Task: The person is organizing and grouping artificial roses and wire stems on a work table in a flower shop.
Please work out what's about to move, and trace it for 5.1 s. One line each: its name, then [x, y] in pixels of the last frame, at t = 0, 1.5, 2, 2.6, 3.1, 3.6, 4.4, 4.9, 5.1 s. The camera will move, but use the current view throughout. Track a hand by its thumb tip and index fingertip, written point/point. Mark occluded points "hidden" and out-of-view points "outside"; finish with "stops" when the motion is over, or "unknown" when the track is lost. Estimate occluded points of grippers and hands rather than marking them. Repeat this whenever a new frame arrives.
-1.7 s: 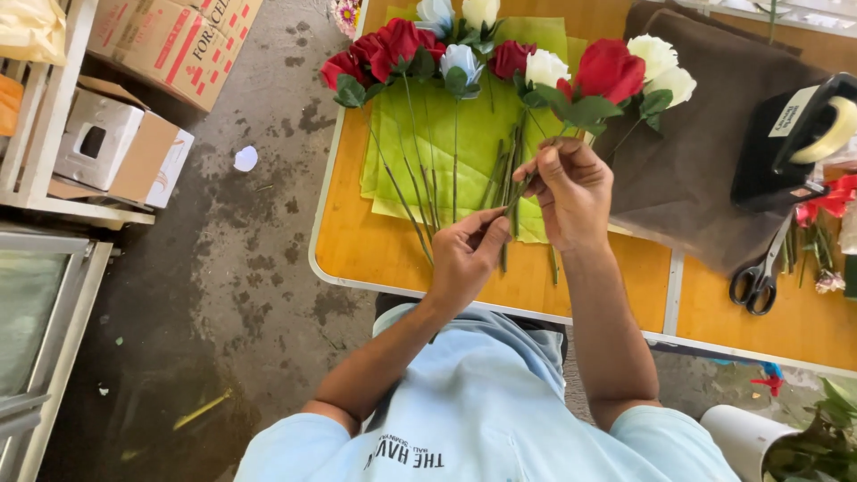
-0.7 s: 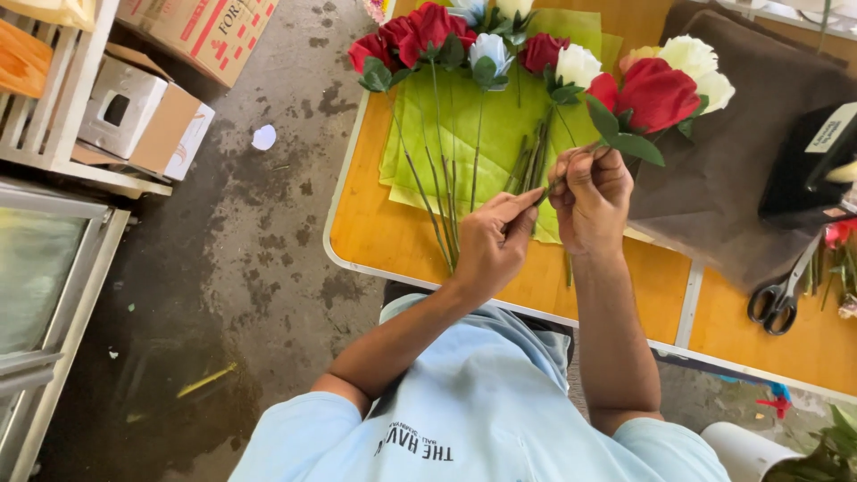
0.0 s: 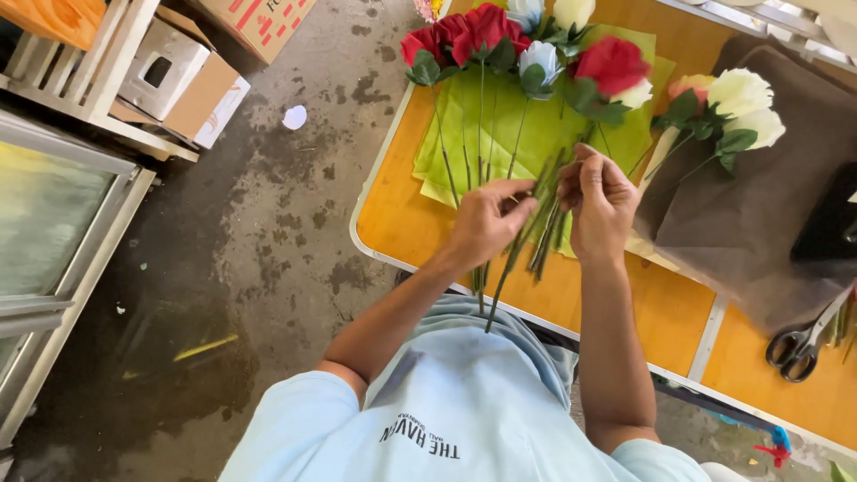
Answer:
red artificial rose: [603, 83] [451, 48] stops
white artificial rose: [633, 95] [633, 95] [633, 95] [633, 95] [633, 95] [627, 81] [648, 92] [651, 102] [651, 102]
green stem stick: hidden hidden [577, 193] [576, 205] [516, 214] [501, 239] [484, 237] [467, 229] [467, 222]
left hand: [535, 208]/[536, 192] [441, 160]/[444, 148] [439, 188]/[445, 175] [479, 199]/[487, 186] [526, 200]/[527, 194] [509, 227]/[513, 217] [490, 224]/[495, 215] [464, 207]/[468, 199] [468, 211]/[471, 201]
right hand: [594, 158]/[579, 151] [586, 202]/[592, 197] [572, 225]/[570, 213] [566, 234]/[575, 230] [556, 199]/[559, 193] [596, 129]/[600, 124] [605, 132]/[608, 126] [513, 136]/[522, 123] [508, 130]/[514, 120]

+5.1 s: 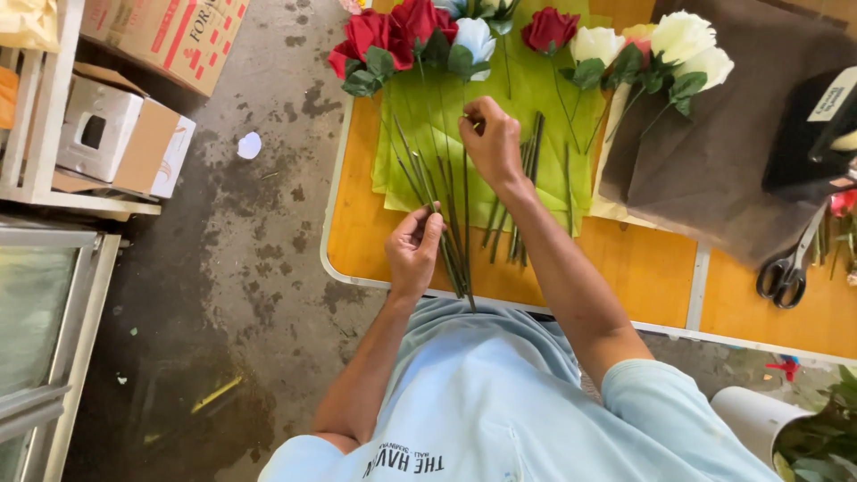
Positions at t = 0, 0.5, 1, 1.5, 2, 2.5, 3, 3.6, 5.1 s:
red artificial rose: [549, 31] [549, 31] [571, 35] hidden hidden hidden hidden hidden hidden
light blue artificial rose: [470, 47] [513, 34] [514, 62] stops
green stem stick: [439, 228] [443, 225] [446, 227] [469, 216] [538, 221] [497, 218] [570, 209] stops
left hand: [437, 218]/[438, 206] [443, 217]/[445, 207] [444, 218]/[446, 208] [476, 205]/[478, 192] [550, 222]/[540, 206] [507, 215]/[494, 196] [552, 172]/[550, 157] [525, 141]/[523, 136] [513, 183]/[504, 165]
right hand: [460, 123]/[464, 111] [506, 109]/[509, 105] [586, 115]/[593, 104] [601, 127]/[599, 123] [620, 125]/[623, 123] [593, 125]/[587, 118] [617, 123]/[613, 116] [621, 120]/[618, 114] [607, 126]/[607, 115]

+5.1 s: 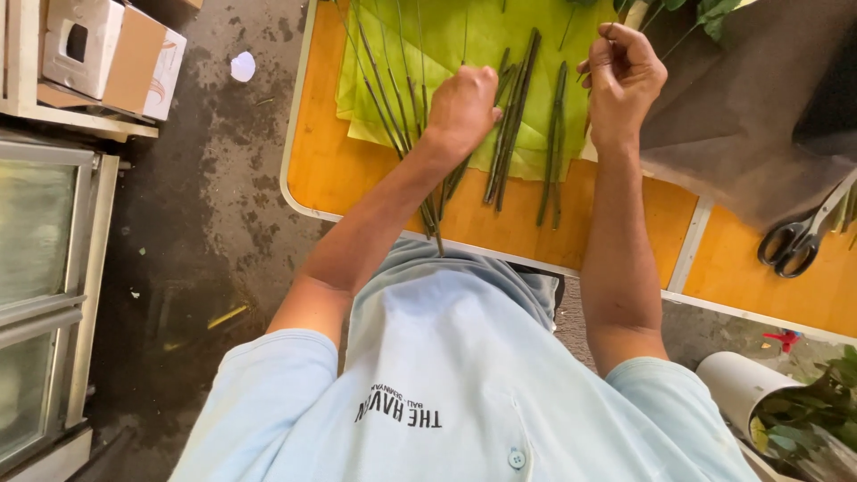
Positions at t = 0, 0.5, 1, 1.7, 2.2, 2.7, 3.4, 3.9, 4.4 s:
green stem stick: hidden [488, 135] [491, 112] [497, 99] [537, 131] [542, 123] stops
left hand: [494, 114]/[485, 91] [498, 107]/[503, 113] [492, 75]/[496, 71] [497, 85]/[507, 75] [540, 130]/[559, 112] [539, 130]/[555, 114] [540, 127]/[552, 109] stops
right hand: [600, 42]/[602, 27] [604, 36]/[605, 26] [603, 39]/[602, 28] [594, 44]/[594, 34] [597, 54]/[606, 41] [612, 49]/[620, 33] [608, 48]/[615, 32] [597, 52]/[601, 52] [604, 45]/[596, 45]

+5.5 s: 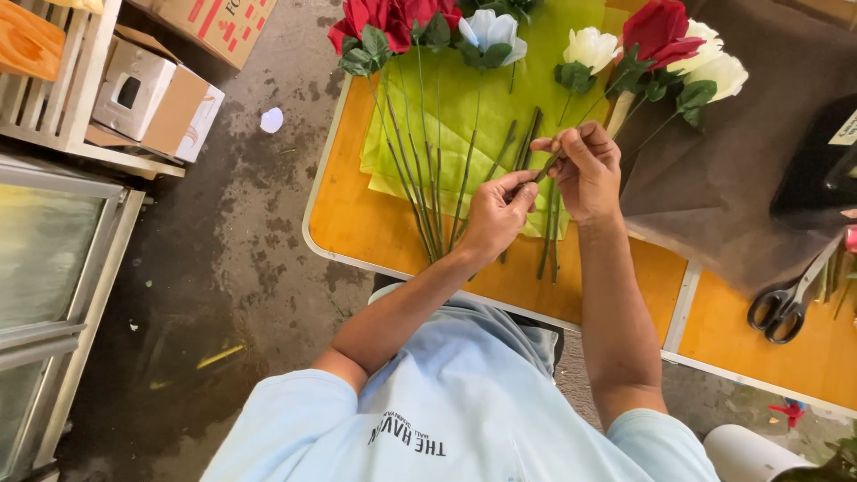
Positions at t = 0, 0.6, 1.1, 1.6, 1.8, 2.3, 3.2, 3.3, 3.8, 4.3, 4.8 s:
red artificial rose: [653, 43] [610, 40] outside [373, 29] stops
light blue artificial rose: [490, 39] [490, 39] [490, 39] [490, 39] [490, 39] [490, 39] [490, 39] [487, 44] [484, 38] [462, 34] [469, 52]
green stem stick: [525, 190] [509, 198] [463, 206] [417, 203] [421, 202] hidden hidden hidden hidden hidden hidden
green stem stick: [499, 154] [499, 154] [499, 154] [499, 154] [499, 154] [499, 154] [499, 154] [499, 154] [499, 154] [499, 154] [477, 150]
left hand: [533, 184]/[540, 174] [524, 183]/[531, 176] [472, 181]/[474, 174] [413, 163]/[409, 156] [420, 162]/[415, 154] [421, 162]/[410, 144] [410, 170]/[408, 159] [402, 172]/[402, 163] stops
right hand: [571, 129]/[571, 143] [551, 136]/[551, 148] [551, 133]/[541, 139] [580, 124]/[570, 128] [591, 124]/[581, 127] [605, 119]/[591, 124] [472, 158]/[480, 148] [462, 161]/[472, 146] [454, 169]/[457, 151] [457, 180]/[454, 161] [466, 172]/[475, 159]

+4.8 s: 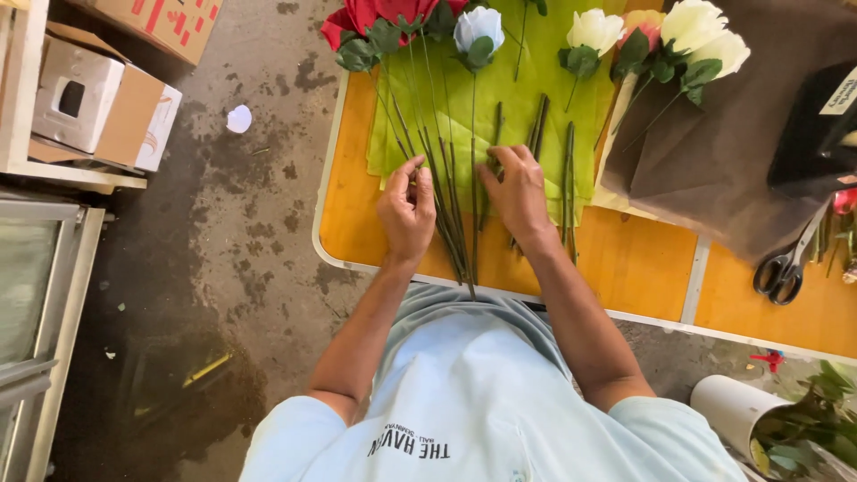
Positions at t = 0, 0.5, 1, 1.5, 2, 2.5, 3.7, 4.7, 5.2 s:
light blue artificial rose: hidden hidden hidden hidden hidden hidden outside [824, 100] [837, 95]
green stem stick: [494, 145] [528, 154] [622, 165] [518, 214] [508, 195] [528, 173] hidden hidden hidden
green stem stick: hidden hidden hidden hidden hidden [547, 170] [430, 236] [545, 252] [540, 261]
left hand: [422, 173]/[423, 160] [463, 363]/[558, 339] [432, 168]/[466, 161] [514, 247]/[510, 220] [511, 219]/[508, 204] [525, 191]/[519, 183] [425, 223]/[441, 212] [558, 252]/[563, 233] [557, 259]/[562, 239]
right hand: [481, 167]/[489, 153] [527, 153]/[541, 149] [621, 163]/[639, 162] [513, 221]/[524, 219] [581, 198]/[577, 197] [539, 201]/[549, 193] [527, 42]/[521, 43] [661, 168]/[658, 159] [655, 164]/[650, 156]

